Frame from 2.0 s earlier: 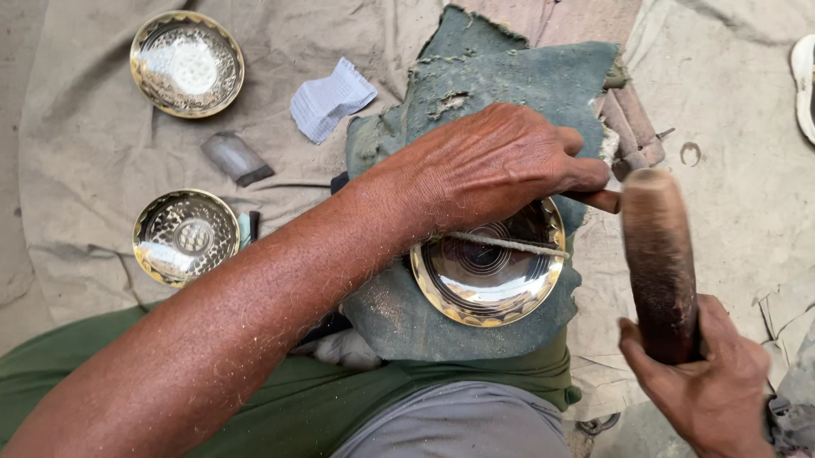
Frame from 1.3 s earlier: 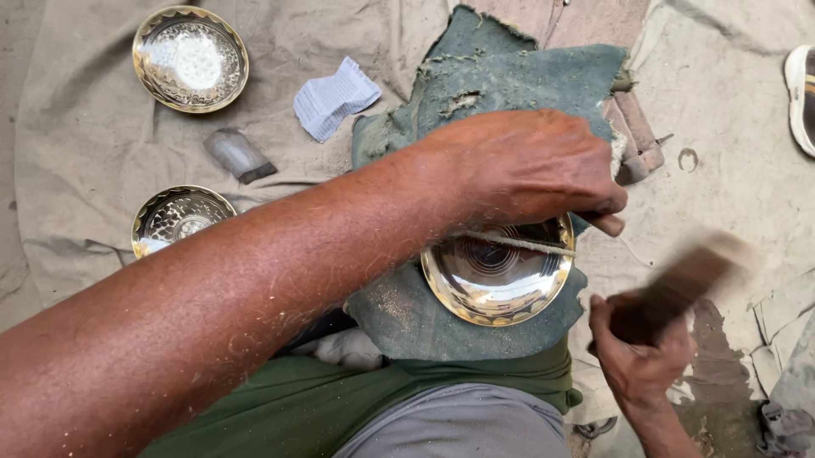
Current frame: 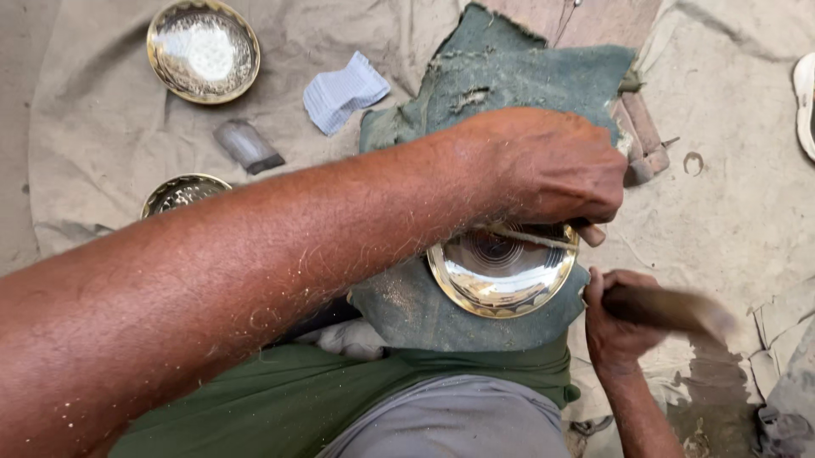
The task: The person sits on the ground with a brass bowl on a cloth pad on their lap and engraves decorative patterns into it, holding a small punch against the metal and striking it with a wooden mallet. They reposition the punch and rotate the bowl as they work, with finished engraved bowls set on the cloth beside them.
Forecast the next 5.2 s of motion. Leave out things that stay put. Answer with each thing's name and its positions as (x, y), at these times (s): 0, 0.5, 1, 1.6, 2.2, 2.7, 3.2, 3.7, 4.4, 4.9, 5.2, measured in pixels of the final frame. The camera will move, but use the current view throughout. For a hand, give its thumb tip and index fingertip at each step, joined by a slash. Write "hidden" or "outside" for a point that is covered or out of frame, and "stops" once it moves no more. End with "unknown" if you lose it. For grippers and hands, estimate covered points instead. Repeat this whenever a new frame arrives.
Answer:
wooden mallet: (660, 309) (608, 274) (698, 249) (664, 171) (628, 183) (703, 106) (615, 196) (584, 198) (651, 285) (631, 303) (646, 312)
small engraving punch: (587, 232) (580, 234) (564, 121) (495, 145) (475, 183) (434, 154) (443, 225) (434, 233) (552, 159) (567, 192) (562, 203)
left hand: (582, 236)/(544, 202) (582, 241)/(543, 194) (565, 140)/(603, 81) (508, 159)/(498, 121) (498, 169)/(487, 149) (482, 160)/(462, 150) (433, 243)/(452, 213) (436, 257)/(440, 222) (527, 169)/(560, 141) (564, 189)/(567, 178) (564, 202)/(528, 196)
right hand: (583, 260)/(605, 263) (583, 252)/(609, 253) (610, 265)/(636, 261) (737, 228)/(759, 146) (732, 220)/(754, 146) (690, 222)/(733, 156) (551, 269)/(570, 241) (547, 266)/(569, 254) (564, 342)/(593, 299) (559, 335)/(588, 313) (564, 332)/(590, 315)

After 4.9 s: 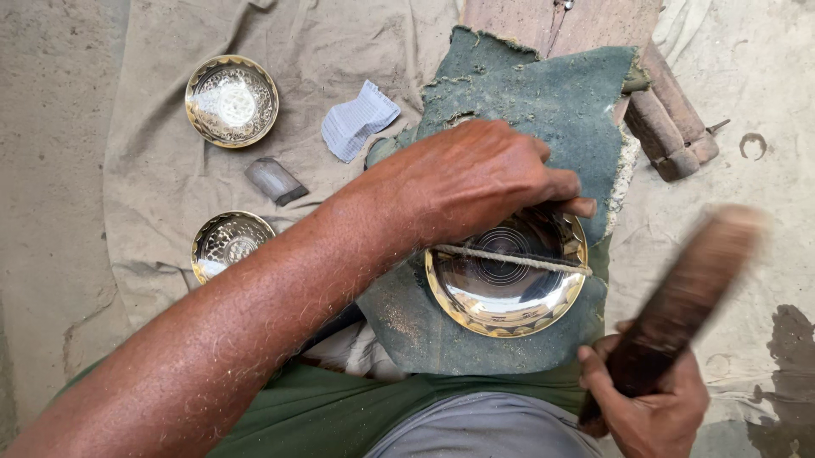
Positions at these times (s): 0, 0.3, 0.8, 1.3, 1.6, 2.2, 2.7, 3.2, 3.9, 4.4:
wooden mallet: (672, 316) (691, 325) (633, 325) (611, 320) (682, 323) (715, 262) (682, 191) (625, 217) (712, 249) (713, 254)
small engraving punch: (570, 206) (568, 217) (567, 218) (562, 215) (564, 218) (532, 173) (530, 166) (531, 170) (520, 145) (581, 154)
left hand: (564, 204)/(571, 190) (568, 216)/(533, 212) (577, 230)/(520, 213) (576, 222)/(533, 207) (581, 227)/(534, 212) (510, 184)/(547, 156) (500, 193)/(526, 156) (499, 194)/(525, 158) (512, 179)/(533, 124) (556, 176)/(590, 138)
right hand: (591, 352)/(623, 327) (597, 349)/(626, 329) (573, 374)/(592, 341) (568, 371)/(581, 345) (593, 356)/(615, 331) (638, 330)/(667, 289) (655, 301)/(691, 275) (646, 323)/(670, 301) (639, 332)/(661, 289) (647, 328)/(689, 301)

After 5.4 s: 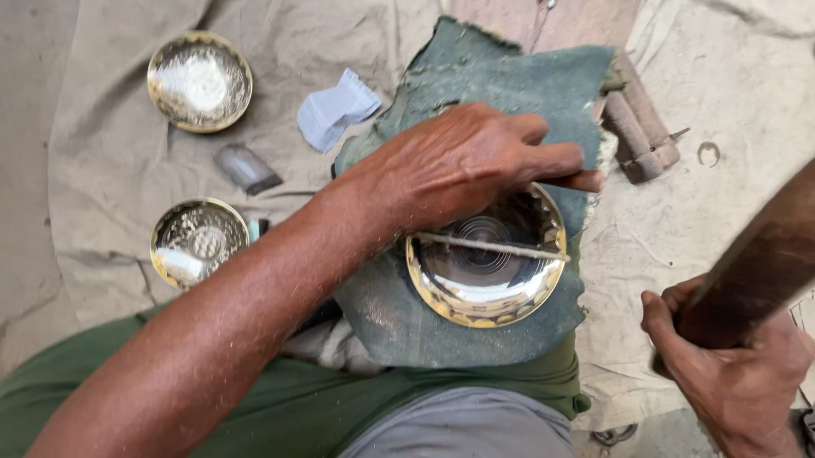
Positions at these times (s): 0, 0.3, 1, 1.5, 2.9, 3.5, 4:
wooden mallet: (754, 265) (657, 245) (717, 315) (676, 260) (706, 331) (683, 315) (722, 191)
small engraving punch: (570, 179) (575, 191) (566, 169) (574, 187) (574, 201) (591, 181) (485, 138)
left hand: (536, 181)/(565, 159) (562, 180)/(577, 176) (559, 153)/(574, 145) (543, 171)/(580, 166) (570, 198)/(563, 184) (546, 164)/(583, 172) (503, 156)/(487, 123)
right hand: (645, 298)/(668, 301) (626, 303)/(653, 289) (622, 306)/(638, 304) (613, 317)/(640, 305) (611, 299)/(639, 301) (601, 299)/(614, 296) (690, 286)/(721, 228)

